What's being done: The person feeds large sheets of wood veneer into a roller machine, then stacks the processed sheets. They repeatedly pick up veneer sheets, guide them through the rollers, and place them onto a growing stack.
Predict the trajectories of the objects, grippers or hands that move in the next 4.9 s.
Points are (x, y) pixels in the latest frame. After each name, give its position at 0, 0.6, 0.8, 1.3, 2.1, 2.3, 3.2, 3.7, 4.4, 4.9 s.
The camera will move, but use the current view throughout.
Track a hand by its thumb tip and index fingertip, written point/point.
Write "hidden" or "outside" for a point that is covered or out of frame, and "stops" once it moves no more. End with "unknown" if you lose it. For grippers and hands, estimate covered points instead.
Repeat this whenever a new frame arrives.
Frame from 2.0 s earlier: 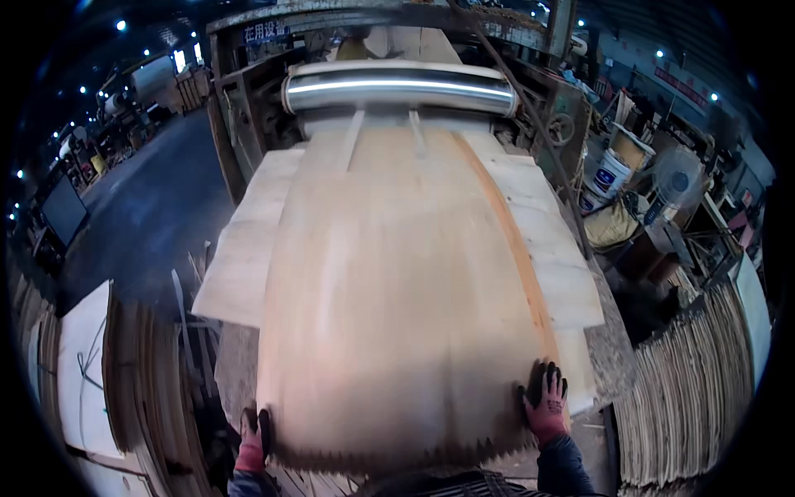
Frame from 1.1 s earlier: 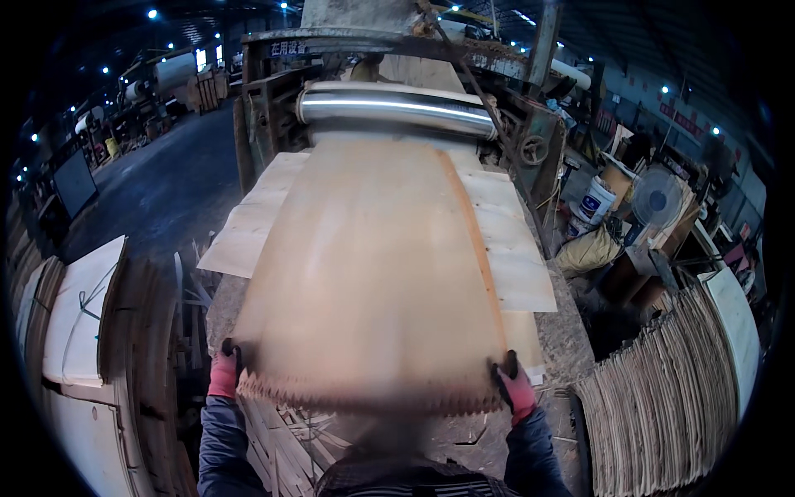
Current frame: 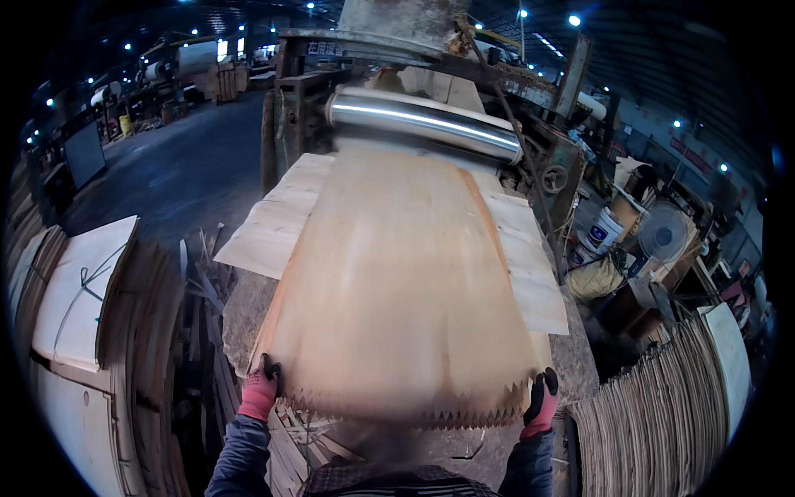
stack of serrated veneer sheets: (400, 273) (398, 275) (401, 274) (399, 273) (456, 234) stops
pale cream veneer sheet: (400, 270) (397, 271) (399, 271) (399, 269) (441, 226) stops
left hand: (273, 374)/(260, 352) (269, 373)/(256, 351) (273, 377)/(260, 354) (268, 378)/(255, 353) (538, 377)/(532, 351) (529, 366)/(537, 349) (561, 333)/(557, 315) unknown
right hand: (540, 379)/(546, 371) (521, 396)/(529, 391) (512, 399)/(545, 388) (478, 409)/(502, 396) (528, 427)/(546, 411) (575, 443)/(589, 434) (637, 379)/(643, 372) (650, 373)/(646, 374) (642, 384)/(642, 397) (640, 388)/(644, 395)

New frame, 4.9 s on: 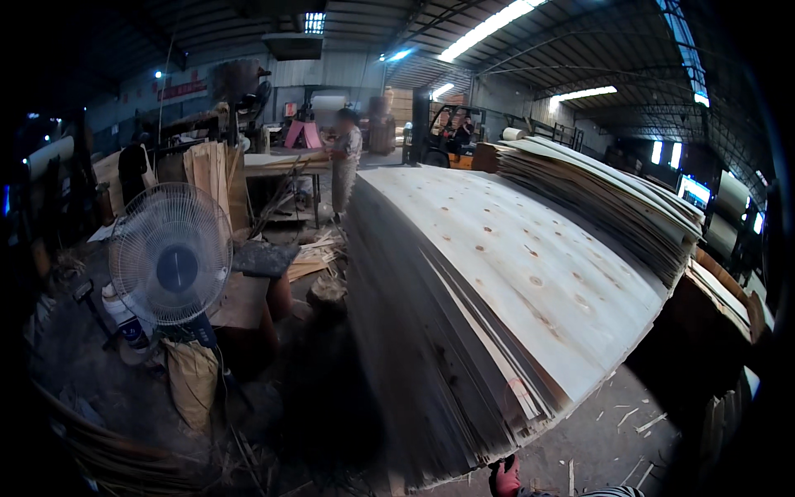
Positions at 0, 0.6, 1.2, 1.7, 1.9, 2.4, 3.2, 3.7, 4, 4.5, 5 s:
right hand: (491, 463)/(501, 452) (391, 479)/(385, 468) (297, 478)/(289, 466) outside unknown

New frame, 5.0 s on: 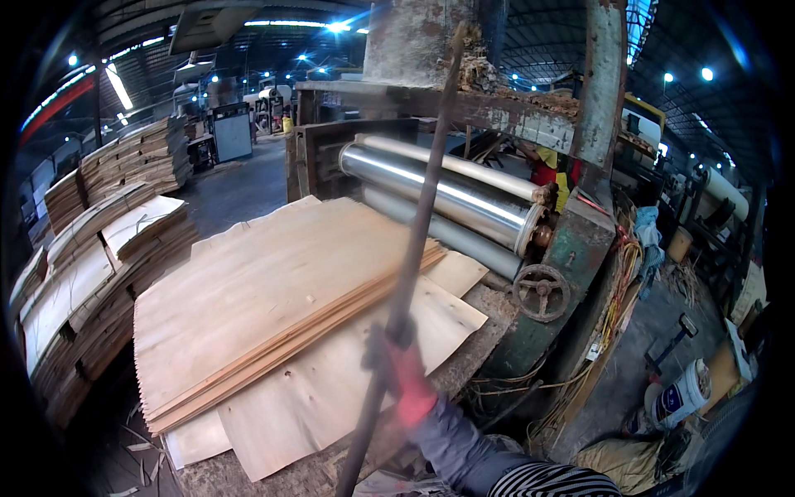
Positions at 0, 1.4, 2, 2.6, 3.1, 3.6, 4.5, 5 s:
long dark metal lever rod: (416, 242) (434, 260) (438, 294) (439, 320) (325, 441) (325, 441) (325, 441) hidden
left hand: outside/(348, 494) outside outside (328, 479)/(308, 463) outside/(265, 482) unknown
right hand: (377, 327)/(388, 315) (405, 290)/(412, 290) (417, 321)/(414, 306) (439, 317)/(430, 306) (336, 408)/(368, 377) outside/(193, 483) outside/(185, 474) (124, 492)/(119, 472)

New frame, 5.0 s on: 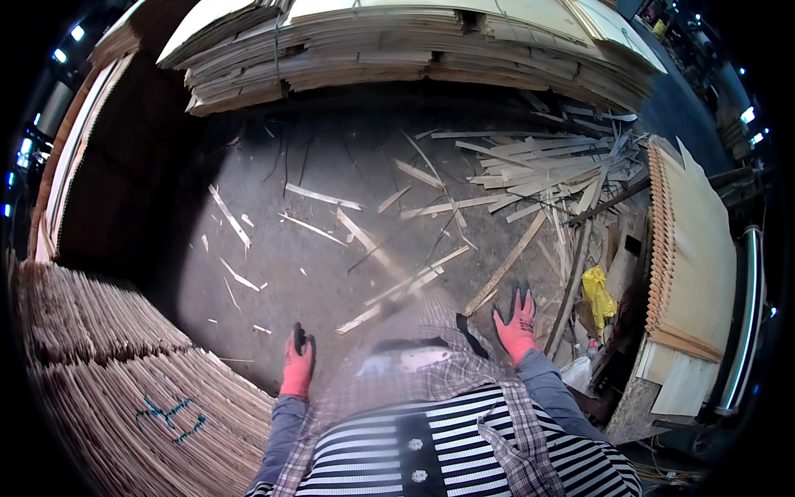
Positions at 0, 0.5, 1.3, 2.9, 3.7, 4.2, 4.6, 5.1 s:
left hand: (310, 341)/(298, 326) (313, 276)/(302, 257) (303, 206)/(295, 205) (281, 149)/(281, 149) (433, 136)/(434, 134) (482, 130)/(480, 129) (626, 169)/(638, 162) (665, 198)/(671, 185)
right hand: (494, 315)/(519, 290) (477, 293)/(500, 275) unknown

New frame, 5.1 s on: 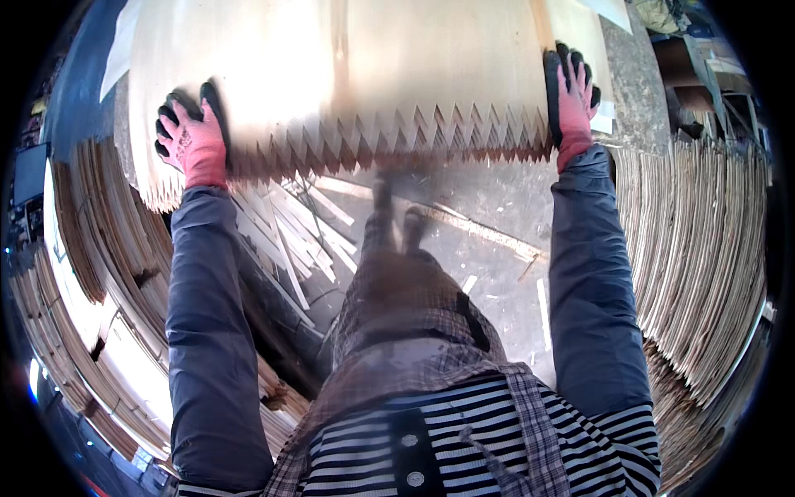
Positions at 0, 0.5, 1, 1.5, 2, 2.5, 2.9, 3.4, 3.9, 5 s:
pale cream veneer sheet: (360, 50) (360, 50) (360, 50) (360, 50) (360, 50) (164, 13) hidden hidden hidden hidden
pinkish knotty veneer sheet: hidden hidden hidden hidden hidden hidden hidden (259, 11) outside outside
right hand: (547, 63)/(567, 49) (541, 65)/(559, 48) (541, 68)/(560, 53) (533, 78)/(555, 60) (531, 75)/(550, 56) (540, 52)/(565, 25) (306, 129)/(286, 74) outside (232, 35)/outside (284, 50)/(311, 0)

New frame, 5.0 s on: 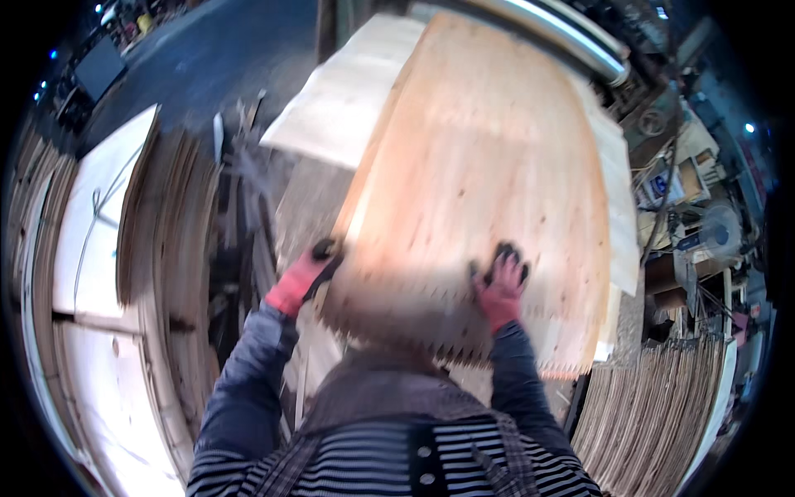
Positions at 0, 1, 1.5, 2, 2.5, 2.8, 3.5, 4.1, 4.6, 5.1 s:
pinkish knotty veneer sheet: (478, 174) (501, 29) (501, 29) hidden hidden hidden hidden hidden hidden hidden
whitish knotty veneer sheet: (447, 333) (447, 333) (473, 180) (492, 123) (514, 60) (502, 14) (502, 14) hidden hidden hidden
tan brown veneer sheet: hidden hidden hidden (458, 295) (458, 295) (458, 295) (481, 146) (522, 66) (467, 38) hidden
pale streaked veneer sheet: hidden hidden hidden hidden hidden hidden hidden (465, 207) (503, 193) (483, 174)
left hand: (338, 256)/(338, 246) (347, 275)/(343, 241) (352, 259)/(368, 240) (358, 304)/(366, 277) (361, 283)/(368, 283) (354, 288)/(362, 283) (370, 299)/(350, 261) (329, 282)/(323, 265) (412, 265)/(412, 245) outside/(638, 431)
right hand: (477, 274)/(506, 251) (450, 262)/(470, 221) (444, 348)/(470, 306) (466, 233)/(489, 213) (478, 142)/(498, 132) (456, 221)/(471, 194) (504, 339)/(521, 309) (489, 164)/(502, 143) (470, 365)/(475, 339) (502, 312)/(515, 284)

